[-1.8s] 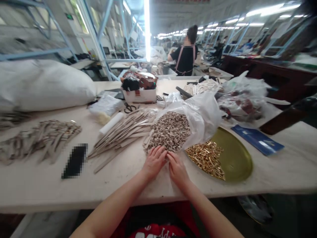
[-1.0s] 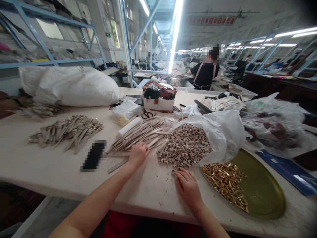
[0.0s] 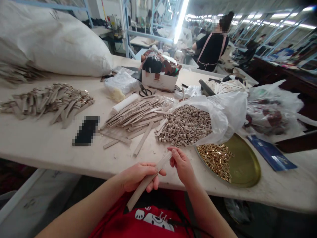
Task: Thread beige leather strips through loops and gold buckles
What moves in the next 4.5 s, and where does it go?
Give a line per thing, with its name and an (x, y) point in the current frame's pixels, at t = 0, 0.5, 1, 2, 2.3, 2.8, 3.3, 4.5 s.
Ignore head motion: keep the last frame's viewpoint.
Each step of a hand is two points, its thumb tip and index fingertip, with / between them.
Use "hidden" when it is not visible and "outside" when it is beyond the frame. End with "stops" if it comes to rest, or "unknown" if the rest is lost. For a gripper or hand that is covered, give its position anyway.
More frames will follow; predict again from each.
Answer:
beige leather strip: (147, 182) (154, 186) (153, 187) (157, 176) (154, 177) (145, 186) (136, 180) (143, 186)
small beige leather loop: (172, 152) (173, 157) (184, 160) (178, 164) (174, 163) (153, 158) (154, 158) (166, 163)
left hand: (158, 170)/(164, 174) (166, 173)/(171, 175) (163, 175)/(168, 175) (164, 167)/(169, 175) (164, 172)/(163, 178) (155, 167)/(157, 169) (146, 163)/(148, 167) (159, 171)/(162, 177)
right hand: (174, 151)/(169, 151) (175, 155)/(171, 156) (195, 162)/(195, 159) (175, 164)/(180, 168) (175, 165)/(173, 168) (167, 165)/(166, 164) (154, 160)/(153, 159) (170, 166)/(169, 160)

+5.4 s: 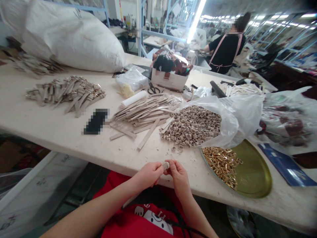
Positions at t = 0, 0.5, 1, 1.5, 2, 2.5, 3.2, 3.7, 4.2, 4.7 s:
beige leather strip: (146, 181) (151, 175) (157, 163) (157, 171) (163, 169) (159, 169) (153, 175) (158, 170) (159, 171) (159, 173)
gold buckle: hidden hidden hidden (215, 157) (196, 158) (174, 168) (173, 165) (164, 165) (167, 166) (165, 172)
left hand: (167, 166)/(167, 175) (167, 169)/(165, 178) (166, 162)/(165, 166) (168, 167)/(165, 174) (175, 168)/(171, 171) (171, 167)/(169, 169) (162, 172)/(161, 180) (164, 170)/(165, 171) (164, 171)/(163, 174) (168, 170)/(163, 174)
right hand: (171, 162)/(166, 162) (170, 164)/(171, 161) (188, 162)/(187, 158) (215, 159)/(215, 160) (199, 159)/(200, 163) (172, 174)/(173, 172) (175, 165)/(175, 164) (167, 166)/(167, 164) (171, 166)/(170, 165) (171, 168)/(167, 170)

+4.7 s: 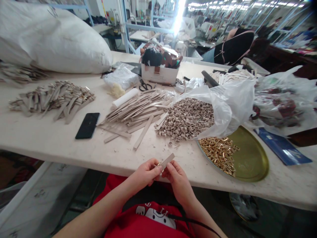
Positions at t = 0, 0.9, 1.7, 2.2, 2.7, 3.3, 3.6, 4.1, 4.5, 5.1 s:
beige leather strip: (155, 171) (155, 171) (154, 167) (152, 161) (150, 163) (148, 168) (151, 166) (152, 163) (150, 166) (151, 171)
gold buckle: (161, 169) (162, 169) (159, 164) hidden hidden hidden hidden (158, 158) (158, 162) (169, 164)
small beige leather loop: hidden (170, 144) (170, 144) (169, 142) (165, 150) (162, 159) (163, 157) (163, 158) hidden hidden
left hand: (163, 167)/(160, 172) (163, 168)/(160, 173) (164, 167)/(159, 167) (160, 156)/(158, 161) (159, 157)/(158, 163) (160, 163)/(156, 171) (163, 160)/(162, 167) (157, 160)/(159, 158) (156, 164)/(155, 162) (158, 174)/(158, 172)
right hand: (167, 164)/(164, 167) (162, 171)/(163, 166) (164, 169)/(163, 171) (169, 145)/(168, 146) (168, 149)/(167, 150) (162, 160)/(162, 156) (164, 156)/(161, 153) (164, 156)/(161, 157) (159, 165)/(158, 161) (162, 166)/(165, 168)

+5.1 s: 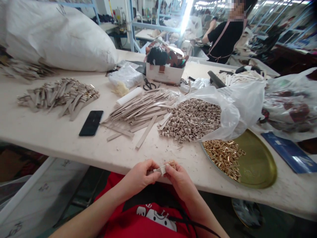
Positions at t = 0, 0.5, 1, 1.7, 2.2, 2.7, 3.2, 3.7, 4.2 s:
beige leather strip: (154, 172) (155, 176) (155, 185) (155, 181) (156, 183) (155, 182) (162, 163) (161, 156) (160, 156)
beige leather strip: (146, 132) (146, 132) (146, 132) (146, 132) (146, 132) (146, 132) (148, 130) (150, 127) (150, 159)
small beige leather loop: (162, 170) (162, 176) hidden hidden hidden hidden (167, 163) (169, 155) (171, 155)
gold buckle: (172, 165) (176, 173) (174, 186) (172, 181) (172, 181) (172, 185) (176, 163) (182, 154) (179, 154)
small beige leather loop: hidden hidden hidden hidden hidden hidden (171, 163) (173, 154) (174, 155)
left hand: (160, 175)/(160, 173) (164, 181)/(162, 178) (167, 188)/(163, 188) (167, 186)/(161, 194) (165, 187)/(162, 196) (165, 184)/(161, 197) (164, 158)/(160, 163) (144, 136)/(144, 137) (162, 170)/(161, 176)
right hand: (165, 167)/(168, 169) (168, 171)/(167, 174) (166, 184)/(165, 187) (166, 178)/(165, 180) (166, 176)/(165, 180) (165, 182)/(163, 183) (177, 160)/(173, 159) (180, 153)/(181, 149) (173, 163)/(171, 166)

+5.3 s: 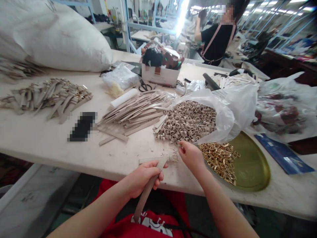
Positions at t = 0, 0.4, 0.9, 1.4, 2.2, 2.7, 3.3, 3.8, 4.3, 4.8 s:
beige leather strip: (150, 186) (149, 187) (150, 189) (146, 184) (147, 184) (157, 181) (155, 180) (156, 175) (152, 175) (145, 173)
small beige leather loop: (179, 144) (168, 158) (164, 165) (166, 164) (162, 172) (160, 175) hidden hidden hidden hidden
gold buckle: hidden hidden hidden hidden hidden hidden (207, 148) (186, 154) (163, 169) (158, 172)
left hand: (162, 172)/(167, 167) (163, 169)/(166, 174) (163, 172)/(161, 182) (160, 170)/(161, 178) (158, 176)/(158, 186) (159, 183)/(162, 175) (159, 178)/(160, 183) (164, 175)/(163, 176) (162, 175)/(162, 172) (158, 170)/(157, 172)
right hand: (181, 149)/(179, 146) (173, 156)/(172, 157) (170, 159)/(165, 158) (169, 165)/(168, 165) (165, 172)/(163, 171) (165, 174)/(163, 174) (207, 150)/(205, 153) (190, 157)/(187, 159) (166, 169)/(162, 169) (159, 175)/(162, 173)

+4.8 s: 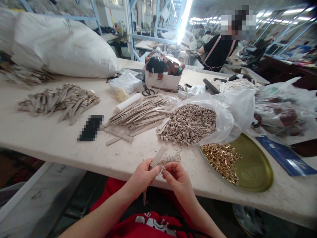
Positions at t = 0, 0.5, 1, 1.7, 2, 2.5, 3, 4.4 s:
beige leather strip: (151, 168) (150, 173) (154, 179) (158, 174) (158, 175) (158, 175) (159, 175) (157, 171)
gold buckle: (162, 169) (162, 171) (170, 163) (162, 170) (163, 173) (163, 173) (164, 174) hidden
left hand: (162, 166)/(161, 169) (164, 172)/(162, 173) (160, 175)/(160, 183) (165, 174)/(163, 178) (165, 174)/(162, 182) (163, 177)/(161, 182) (165, 177)/(162, 185) (166, 169)/(164, 175)
right hand: (164, 171)/(166, 170) (163, 173)/(163, 168) (174, 165)/(174, 161) (165, 171)/(166, 170) (166, 173)/(165, 172) (168, 175)/(168, 176) (167, 174)/(168, 178) (184, 146)/(183, 144)

